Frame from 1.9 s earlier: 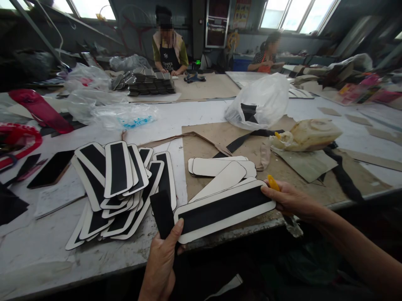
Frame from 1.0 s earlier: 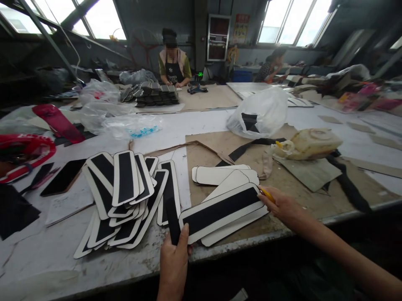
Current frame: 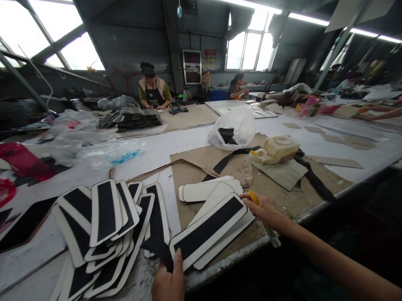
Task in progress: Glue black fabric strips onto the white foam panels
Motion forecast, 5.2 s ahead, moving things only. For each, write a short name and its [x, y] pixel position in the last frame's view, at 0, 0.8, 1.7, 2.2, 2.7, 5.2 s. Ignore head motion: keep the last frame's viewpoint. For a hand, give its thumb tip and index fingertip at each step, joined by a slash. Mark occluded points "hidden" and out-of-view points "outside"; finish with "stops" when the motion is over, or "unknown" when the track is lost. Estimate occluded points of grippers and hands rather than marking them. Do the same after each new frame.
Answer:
yellow-handled glue brush: [264, 219] [229, 216] [233, 231] [210, 220] hidden [262, 145]
bunch of black fabric strips: [161, 251] [157, 255] [148, 270] [111, 300] outside hidden
white foam panel with black strip: [209, 230] [213, 231] [212, 229] [207, 201] hidden [116, 208]
white foam panel: hidden hidden [218, 227] [208, 233] [161, 286] [223, 226]
left hand: [181, 252]/[183, 256] [165, 248]/[181, 261] [175, 265]/[180, 261] [125, 292]/[141, 275] outside unknown
right hand: [245, 199]/[240, 199] [234, 234]/[220, 215] [229, 256]/[223, 245] [199, 232]/[198, 228] unknown

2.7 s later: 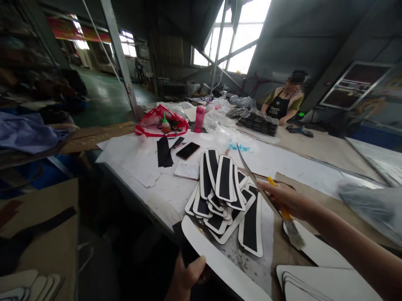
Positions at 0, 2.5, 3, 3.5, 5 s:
bunch of black fabric strips: [185, 242] hidden hidden [282, 274] [282, 279]
white foam panel: [223, 266] outside stops

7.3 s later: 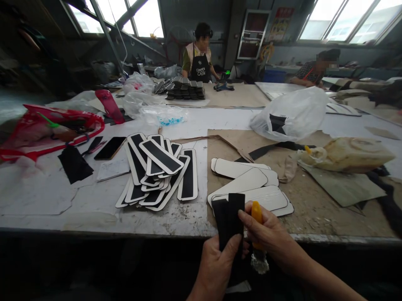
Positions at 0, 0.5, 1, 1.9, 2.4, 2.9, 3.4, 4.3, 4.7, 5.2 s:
yellow-handled glue brush: [258, 234] [260, 202] [230, 200] [277, 191] [276, 190] [292, 190] [302, 187] [308, 220] [310, 224] [307, 226]
bunch of black fabric strips: [226, 224] [200, 214] [204, 201] [207, 197] [207, 197] [208, 196] [201, 198] [189, 203] [189, 202] [192, 201]
white foam panel: [258, 201] [258, 201] [258, 201] [258, 201] [258, 201] [258, 201] [250, 200] [247, 213] [241, 215] [248, 216]
black fabric strip: [237, 219] [258, 221] [236, 209] [246, 202] [244, 201] [248, 202] [250, 201] [247, 214] [240, 217] [248, 216]
left hand: [242, 235]/[247, 245] [213, 219]/[211, 223] [216, 208]/[213, 213] [221, 205]/[214, 211] [222, 204]/[214, 210] [224, 203]/[216, 210] [215, 205]/[210, 210] [207, 208]/[203, 204] [206, 207]/[202, 203] [207, 207]/[209, 214]
right hand: [239, 212]/[243, 218] [248, 205]/[258, 213] [227, 202]/[231, 205] [269, 191]/[274, 195] [269, 191]/[275, 193] [285, 188]/[283, 193] [284, 186]/[288, 190] [286, 201]/[290, 210] [284, 203]/[289, 211] [287, 201]/[290, 211]

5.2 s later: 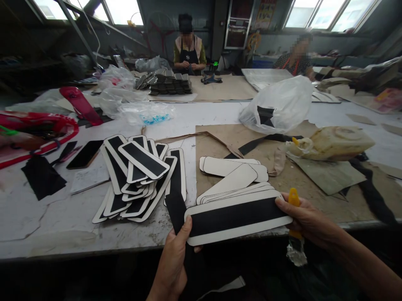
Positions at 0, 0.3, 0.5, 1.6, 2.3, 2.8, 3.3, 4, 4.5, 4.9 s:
yellow-handled glue brush: [295, 224] [281, 206] [274, 196] [322, 131] [320, 140] [268, 200] [273, 200] [273, 218] [275, 210] [302, 200]
bunch of black fabric strips: [176, 211] [168, 213] [134, 205] hidden hidden [204, 204] [204, 205] stops
white foam panel: [238, 217] [235, 211] [207, 189] [163, 153] stops
black fabric strip: [238, 217] [235, 211] [207, 189] [163, 153] stops
left hand: [192, 215]/[195, 222] [184, 219]/[186, 229] [156, 205]/[156, 211] unknown

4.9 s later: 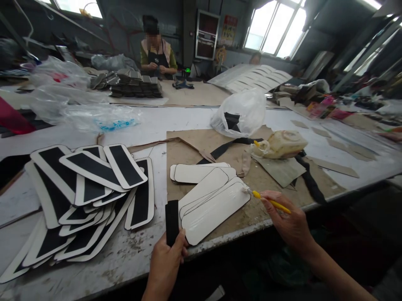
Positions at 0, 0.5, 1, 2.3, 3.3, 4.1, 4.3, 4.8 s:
yellow-handled glue brush: [265, 199] [237, 218] [279, 189] [230, 241] [200, 212] [244, 196] [243, 190] [240, 191]
bunch of black fabric strips: [172, 222] hidden hidden [199, 239] [164, 228] [171, 221] stops
black fabric strip: hidden hidden hidden hidden [202, 225] [213, 214] stops
right hand: [266, 202]/[263, 198] [227, 218]/[227, 221] [286, 174]/[276, 180] [209, 232]/[214, 238] [197, 218]/[202, 220] [236, 198]/[242, 203] [237, 192]/[243, 195] [235, 193]/[239, 194]

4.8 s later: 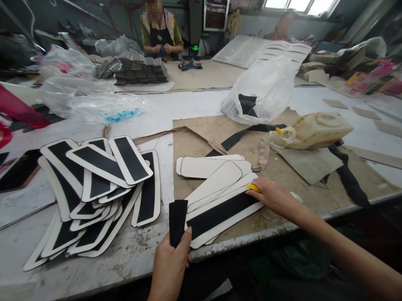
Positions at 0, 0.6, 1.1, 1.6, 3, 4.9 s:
yellow-handled glue brush: [254, 188] [256, 188] [274, 183] [288, 205] [286, 208] [265, 180]
bunch of black fabric strips: [178, 222] [179, 222] [178, 221] [170, 228] [137, 239] [187, 227]
white foam panel: [225, 213] [225, 213] [225, 213] [227, 219] [221, 222] [121, 158]
black fabric strip: [224, 214] [227, 213] [226, 213] [227, 218] [221, 221] [122, 157]
left hand: [193, 225]/[189, 241] [192, 227]/[189, 238] [194, 226]/[189, 240] [186, 233]/[180, 244] [163, 245]/[166, 240] [199, 232]/[194, 235]
right hand: [248, 190]/[253, 192] [249, 193]/[253, 193] [267, 183]/[271, 189] [260, 195]/[266, 199] [264, 195]/[262, 203] [259, 179]/[262, 185]

